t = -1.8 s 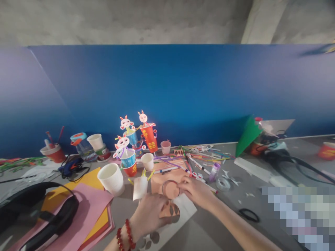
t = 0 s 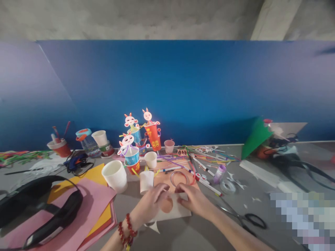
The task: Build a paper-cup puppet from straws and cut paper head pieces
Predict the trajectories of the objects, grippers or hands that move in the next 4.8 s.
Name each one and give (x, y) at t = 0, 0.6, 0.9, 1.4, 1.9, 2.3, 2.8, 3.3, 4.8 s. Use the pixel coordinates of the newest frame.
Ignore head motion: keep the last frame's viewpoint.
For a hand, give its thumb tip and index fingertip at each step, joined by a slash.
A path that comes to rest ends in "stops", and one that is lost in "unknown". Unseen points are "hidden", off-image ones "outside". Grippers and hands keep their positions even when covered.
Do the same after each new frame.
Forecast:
small white paper cup: (151, 160) (151, 160) (159, 160) (180, 187) (182, 191) stops
white paper sheet with cut-out holes: (169, 208) (174, 204) (175, 203) (175, 204) (176, 207) (177, 208) (182, 208) stops
right hand: (181, 200)/(177, 194) (160, 162)/(155, 158) (162, 162)/(160, 163) (188, 191)/(184, 193) (190, 199)/(186, 202) (190, 199)/(186, 202) (190, 199)/(186, 202) (191, 200)/(189, 203) (211, 193)/(209, 196)

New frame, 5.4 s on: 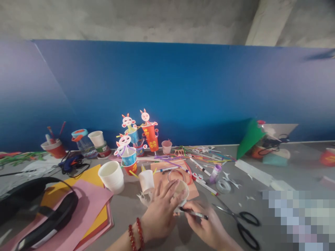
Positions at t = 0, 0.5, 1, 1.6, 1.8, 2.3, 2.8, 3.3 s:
black and white pen: (194, 213) (190, 213) (188, 215) (196, 210) (197, 204) (198, 195) (199, 196) (207, 198)
right hand: (188, 213)/(184, 214) (187, 213)/(182, 216) (185, 212)/(182, 217) (191, 210)/(190, 215) (192, 206)/(192, 211) (192, 197)/(193, 203) (191, 197)/(191, 202) (198, 191)/(193, 185)

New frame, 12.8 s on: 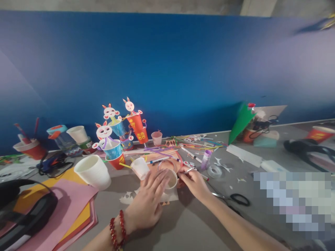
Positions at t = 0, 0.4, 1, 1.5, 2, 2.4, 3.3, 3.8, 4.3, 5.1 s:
black and white pen: (187, 172) (187, 173) (193, 183) (168, 209) (167, 210) (186, 195) (188, 176) (195, 188) (162, 214) (186, 200)
right hand: (179, 174)/(178, 180) (179, 176)/(177, 182) (185, 183)/(184, 190) (171, 202)/(168, 207) (172, 202)/(170, 208) (184, 191)/(183, 195) (184, 176)/(185, 183) (187, 186)/(187, 191) (169, 202)/(166, 207) (185, 192)/(185, 198)

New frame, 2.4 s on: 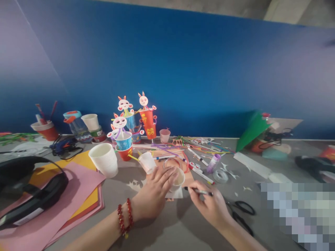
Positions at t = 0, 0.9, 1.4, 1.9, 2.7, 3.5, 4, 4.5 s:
black and white pen: (199, 191) (204, 173) (212, 185) (172, 207) (200, 196) (201, 162) (197, 159) (193, 157)
left hand: (161, 199)/(179, 175) (159, 198)/(179, 174) (158, 196)/(180, 176) (163, 195)/(180, 175) (160, 194)/(179, 175) (168, 184)/(179, 181) stops
right hand: (191, 189)/(189, 193) (191, 175)/(191, 182) (195, 184)/(194, 189) (174, 197)/(171, 202) (192, 189)/(191, 195) (186, 162)/(182, 166) unknown

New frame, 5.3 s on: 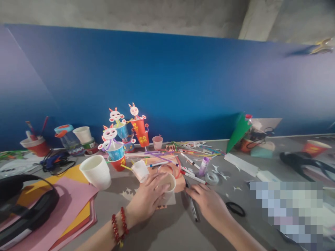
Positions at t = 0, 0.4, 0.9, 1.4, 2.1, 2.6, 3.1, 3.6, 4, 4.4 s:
small white paper cup: (168, 185) (167, 184) (185, 176) (176, 179) (176, 147) (180, 153) stops
white paper sheet with cut-out holes: (166, 200) (166, 200) (164, 197) (165, 197) (164, 197) (166, 197) (165, 199) (170, 198) (164, 178) (154, 176)
left hand: (160, 194)/(171, 188) (158, 199)/(164, 177) (155, 204)/(160, 174) (155, 198)/(161, 176) (161, 209)/(165, 186) (161, 209)/(165, 185) (162, 208)/(165, 184) (162, 211)/(164, 181) (163, 200)/(168, 192) (158, 190)/(160, 191)
right hand: (199, 198)/(185, 191) (168, 194)/(167, 169) (190, 179)/(193, 162) (179, 181)/(181, 164) (176, 147)/(180, 139) (179, 152)/(182, 147) (173, 187)/(168, 182) (181, 192)/(179, 192) (178, 189)/(178, 191) (226, 209)/(228, 201)

